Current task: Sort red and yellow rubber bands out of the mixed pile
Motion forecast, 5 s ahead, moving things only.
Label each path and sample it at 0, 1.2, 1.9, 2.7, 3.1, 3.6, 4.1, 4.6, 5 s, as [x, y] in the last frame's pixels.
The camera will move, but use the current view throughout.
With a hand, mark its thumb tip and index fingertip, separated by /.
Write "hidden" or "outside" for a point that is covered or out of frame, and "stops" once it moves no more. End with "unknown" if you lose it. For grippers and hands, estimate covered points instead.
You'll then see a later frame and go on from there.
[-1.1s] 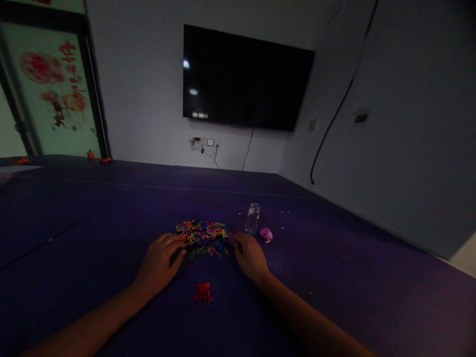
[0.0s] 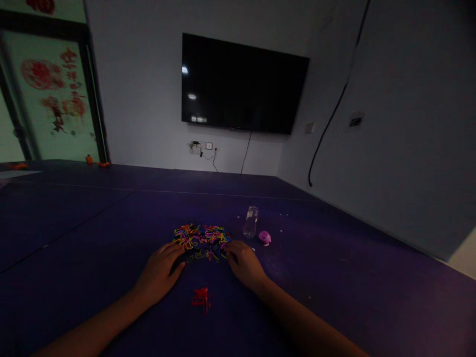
left hand: [183, 262]/[187, 253] [180, 259]/[184, 250] [177, 254]/[179, 246] [179, 258]/[181, 249] [176, 254]/[180, 244] [178, 255]/[181, 247] [179, 256]/[181, 245] [183, 261]/[190, 247] [183, 261]/[189, 248]

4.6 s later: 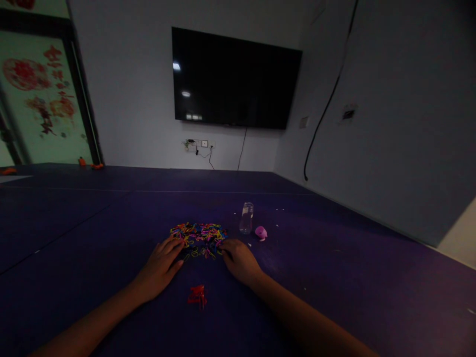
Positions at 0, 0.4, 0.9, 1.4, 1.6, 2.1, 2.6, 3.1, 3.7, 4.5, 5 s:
red rubber band: hidden hidden hidden [196, 272] [200, 289] [201, 290] hidden hidden hidden hidden hidden
left hand: [180, 260]/[187, 246] [180, 260]/[186, 247] [178, 254]/[182, 240] [188, 276]/[200, 272] [195, 294]/[206, 296] [194, 294]/[205, 295] [173, 251]/[178, 248] [169, 249]/[176, 243] [169, 250]/[176, 240] [172, 252]/[179, 244] [173, 256]/[183, 247]
right hand: [224, 252]/[215, 251] [224, 252]/[216, 252] [224, 252]/[216, 253] [225, 252]/[216, 251] [224, 252]/[215, 251] [234, 246]/[227, 244] [229, 250]/[221, 248] stops

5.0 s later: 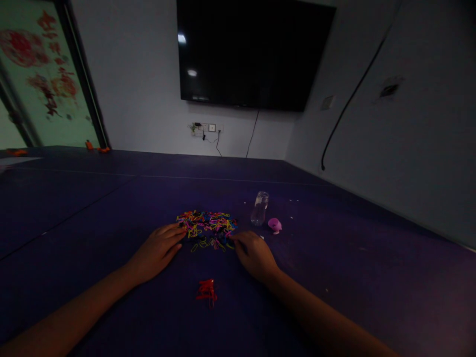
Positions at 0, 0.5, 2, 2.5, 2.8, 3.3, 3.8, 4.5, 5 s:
left hand: [180, 244]/[190, 235] [197, 294]/[219, 291] [193, 262]/[200, 248] stops
right hand: [237, 243]/[226, 240] [237, 241]/[228, 239] [236, 248]/[221, 237] [237, 247]/[223, 235] [237, 245]/[223, 231] [238, 242]/[226, 230] [232, 251]/[219, 241] [228, 255]/[215, 241] [228, 257]/[216, 247]

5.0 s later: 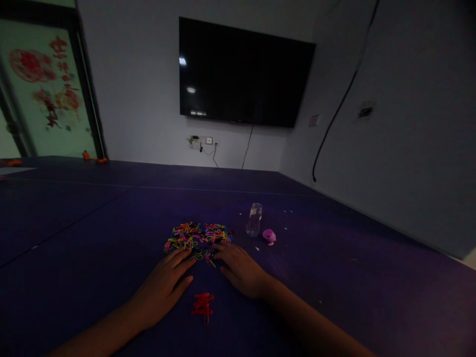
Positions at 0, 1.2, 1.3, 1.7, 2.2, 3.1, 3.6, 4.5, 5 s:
red rubber band: hidden hidden [226, 242] [206, 291] [207, 290] hidden hidden hidden hidden
left hand: [190, 277]/[198, 262] [189, 278]/[197, 263] [189, 277]/[198, 261] [190, 278]/[197, 262] [190, 276]/[199, 265] [183, 252]/[191, 246] [178, 245]/[183, 248] [179, 244]/[187, 242] [180, 244]/[188, 241]
right hand: [224, 271]/[212, 260] [230, 251]/[221, 241] [231, 253]/[220, 245] [217, 295]/[202, 295] [221, 265]/[210, 255] [240, 241]/[228, 235] [235, 241]/[228, 245] [232, 237]/[222, 232] [228, 239]/[220, 238]

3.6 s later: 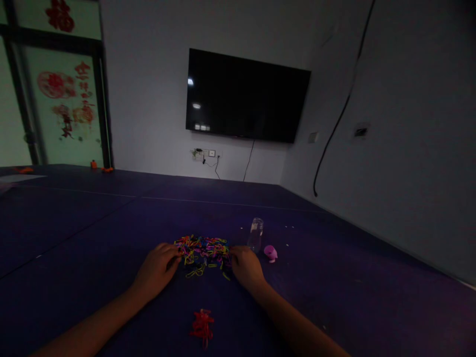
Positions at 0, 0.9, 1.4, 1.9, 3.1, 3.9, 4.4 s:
left hand: [178, 258]/[182, 262] [179, 257]/[187, 256] [180, 258]/[188, 255] [179, 259]/[187, 260] [191, 273]/[199, 276] [193, 274]/[200, 275] [194, 277]/[201, 277]
right hand: [235, 257]/[228, 260] [232, 252]/[223, 246] [229, 254]/[220, 253] [228, 255]/[220, 254] [202, 272]/[198, 275] [201, 275]/[196, 279] [202, 276]/[197, 280]

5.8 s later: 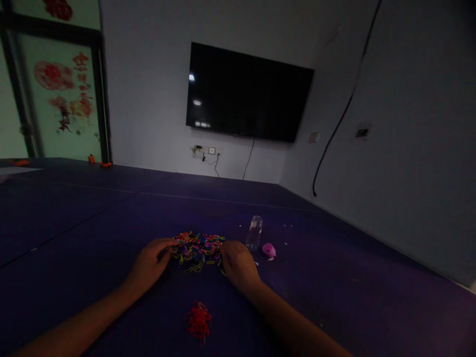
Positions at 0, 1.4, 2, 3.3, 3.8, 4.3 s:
red rubber band: hidden hidden hidden [201, 279] [201, 306] [200, 305]
left hand: [171, 250]/[180, 248] [180, 259]/[185, 260] [181, 264]/[188, 253] [185, 291]/[209, 287] [189, 312]/[208, 319] [187, 306]/[203, 314]
right hand: [224, 254]/[217, 252] [215, 265]/[205, 257] [214, 265]/[206, 256] [208, 286]/[202, 283] [229, 257]/[220, 256] [231, 257]/[220, 256]

